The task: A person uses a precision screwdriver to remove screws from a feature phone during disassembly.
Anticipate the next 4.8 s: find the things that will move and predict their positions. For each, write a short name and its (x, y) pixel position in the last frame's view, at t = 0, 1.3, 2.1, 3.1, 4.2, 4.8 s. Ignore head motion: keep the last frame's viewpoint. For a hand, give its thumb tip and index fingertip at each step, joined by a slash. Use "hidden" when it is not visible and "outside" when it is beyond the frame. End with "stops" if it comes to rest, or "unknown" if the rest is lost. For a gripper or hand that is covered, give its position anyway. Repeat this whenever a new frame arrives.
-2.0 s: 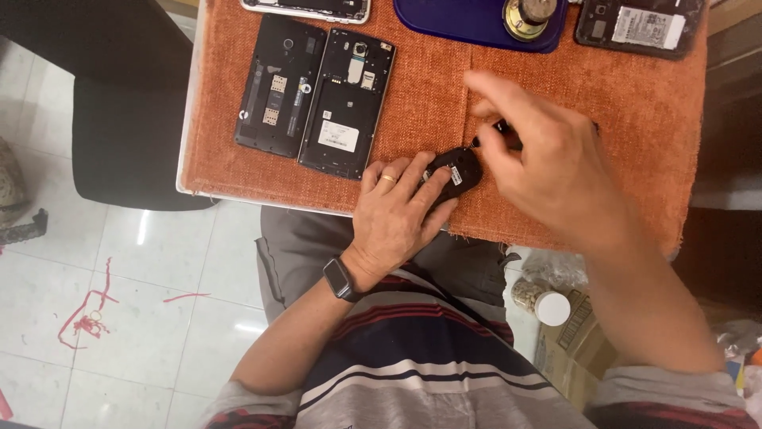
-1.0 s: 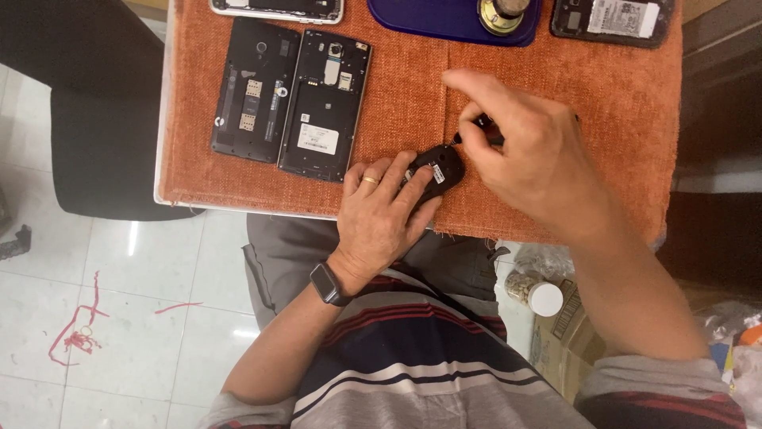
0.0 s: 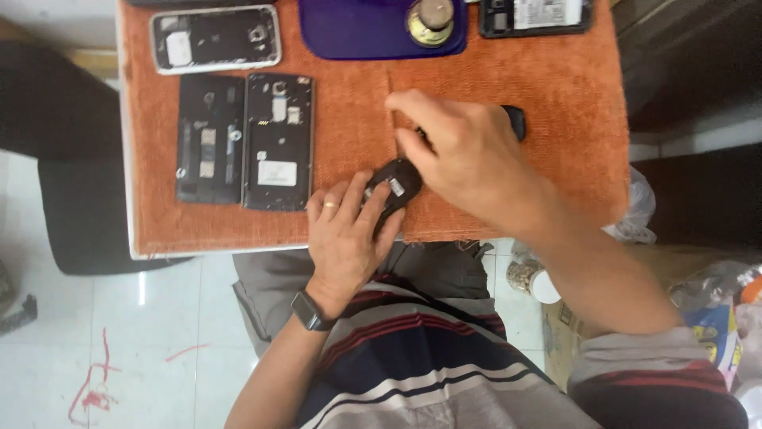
black precision screwdriver: (421, 135) (410, 142) (414, 141) (427, 149) (538, 127) (572, 158)
left hand: (401, 208)/(385, 185) (398, 207)/(381, 186) (398, 208)/(381, 186) (401, 207)/(385, 186) (417, 114)/(398, 152) outside/(370, 33)
right hand: (405, 122)/(389, 110) (406, 142)/(365, 110) (411, 141)/(374, 101) (424, 145)/(376, 102) (545, 110)/(593, 52) (595, 133)/(617, 105)

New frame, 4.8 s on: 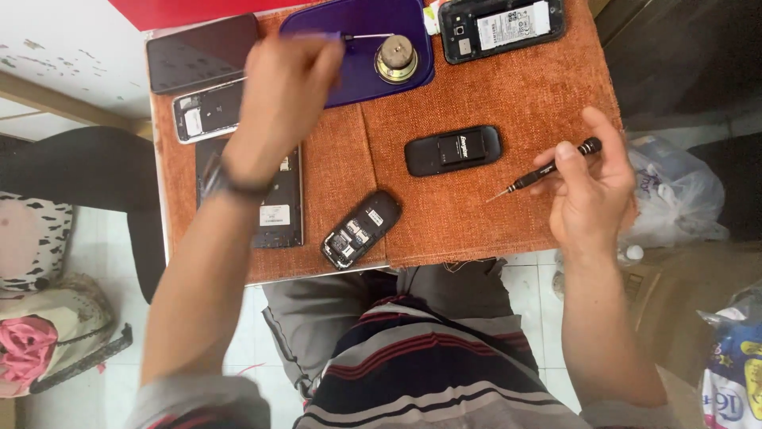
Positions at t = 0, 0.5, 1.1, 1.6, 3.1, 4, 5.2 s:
small black feature phone body: (362, 229) (383, 222) (360, 209) (343, 198) (365, 214) stops
black precision screwdriver: (544, 170) (525, 174) (540, 179) (528, 174) hidden (407, 193) (399, 188)
black phone back cover with Energizer battery: (454, 150) (454, 150) (500, 94) (495, 77) stops
left hand: (332, 47)/(320, 90) (369, 231)/(398, 203) (472, 119)/(504, 77) (405, 241)/(370, 174) (376, 231)/(347, 192) stops
right hand: (559, 144)/(585, 111) (544, 160)/(565, 122) (569, 155)/(578, 122) (540, 154)/(570, 119) unknown

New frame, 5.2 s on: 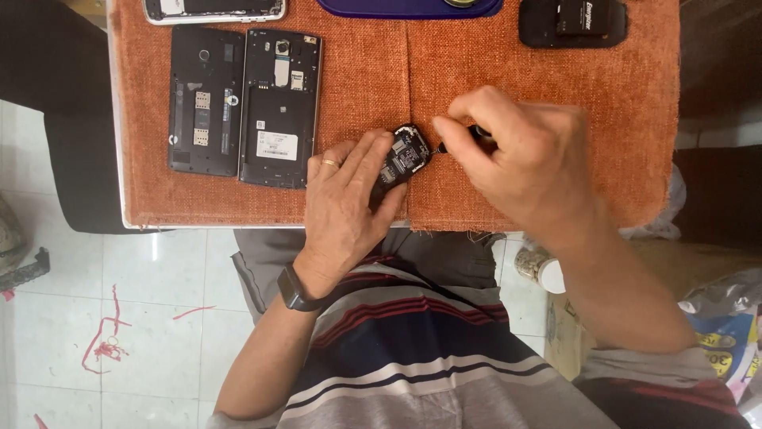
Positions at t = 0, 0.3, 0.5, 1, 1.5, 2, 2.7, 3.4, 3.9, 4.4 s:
black precision screwdriver: (472, 137) (465, 139) (469, 126) (480, 127) (476, 142) (462, 146) (444, 150) (443, 146) (451, 146) (457, 147)
right hand: (440, 111)/(460, 121) (470, 125)/(444, 97) (446, 123)/(441, 83) (452, 124)/(463, 78) (438, 131)/(451, 105) (442, 116)/(425, 114) (446, 117)/(433, 115) (447, 126)/(420, 106) (454, 119)/(430, 113) (445, 129)/(432, 109)

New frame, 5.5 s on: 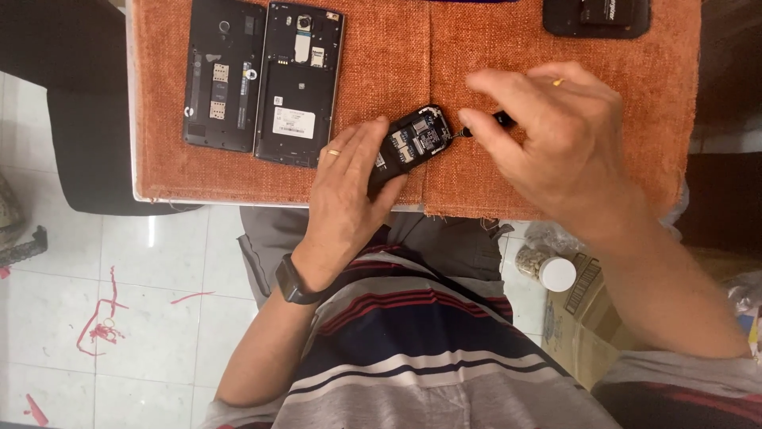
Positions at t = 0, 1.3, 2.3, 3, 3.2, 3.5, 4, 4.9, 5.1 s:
right hand: (463, 107)/(470, 79) (480, 111)/(488, 81) (484, 111)/(482, 78) (487, 124)/(469, 75) (483, 110)/(477, 75) (486, 115)/(474, 72) (478, 120)/(471, 64) (472, 115)/(492, 53) (488, 117)/(476, 58)

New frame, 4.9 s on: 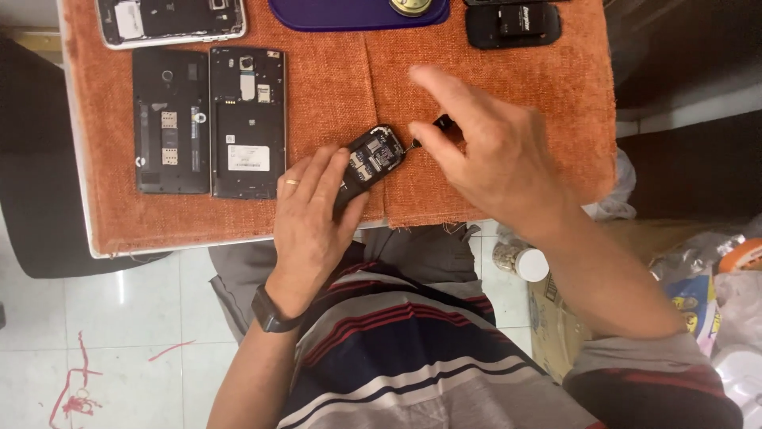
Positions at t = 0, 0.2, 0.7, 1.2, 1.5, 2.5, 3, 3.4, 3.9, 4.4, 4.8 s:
black precision screwdriver: (435, 129) (428, 131) (430, 133) (434, 133) (430, 134) (439, 135) (460, 133) (485, 132) (530, 136) (526, 134) (512, 139)
left hand: (364, 190)/(344, 150) (364, 191)/(345, 150) (365, 191)/(345, 150) (366, 192)/(345, 151) (365, 191)/(346, 150) (363, 190)/(345, 150) (382, 190)/(357, 148) (423, 147)/(415, 142) outside/(408, 9) outside/(346, 25) (397, 181)/(369, 135)
right hand: (413, 129)/(416, 72) (427, 129)/(404, 78) (428, 125)/(406, 85) (420, 131)/(411, 80) (422, 132)/(410, 80) (431, 132)/(420, 84) (454, 130)/(461, 75) (482, 125)/(508, 69) (543, 121)/(572, 89) (539, 121)/(568, 87) (534, 111)/(560, 80)

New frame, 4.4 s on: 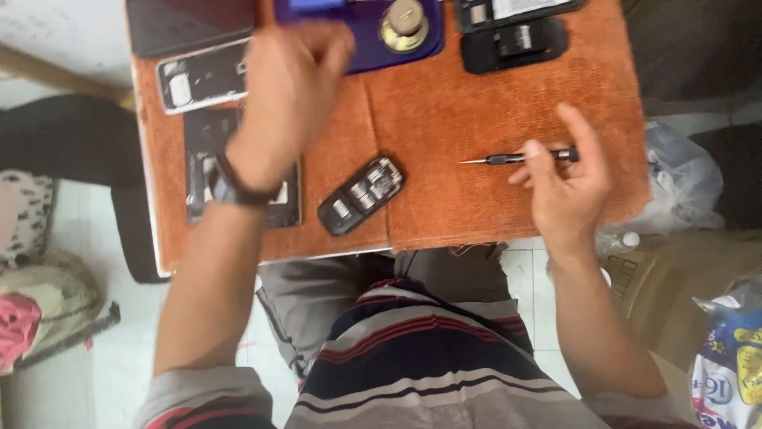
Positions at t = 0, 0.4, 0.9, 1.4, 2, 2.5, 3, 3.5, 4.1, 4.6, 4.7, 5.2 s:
small black feature phone body: (361, 197) (368, 197) (367, 203) (369, 204) (366, 208) (364, 210) stops
black precision screwdriver: (519, 157) (487, 169) (439, 173) (420, 178) (402, 162) (400, 159) (408, 154) (405, 157) (406, 158) (401, 159) (401, 161) (408, 159)
left hand: (337, 45)/(323, 82) (394, 208)/(362, 169) (396, 216)/(364, 179) (395, 217)/(363, 177) (393, 220)/(363, 176) (395, 221)/(364, 173) (394, 221)/(366, 176) (396, 221)/(369, 177) stops
right hand: (531, 144)/(559, 108) (507, 141)/(525, 111) (444, 155)/(461, 126) (416, 169)/(416, 150) (381, 144)/(370, 134) (392, 139)/(373, 123) (397, 141)/(384, 117) (405, 142)/(379, 116) (406, 142)/(378, 114) (396, 143)/(372, 115) (401, 147)/(371, 119) (404, 143)/(383, 112)

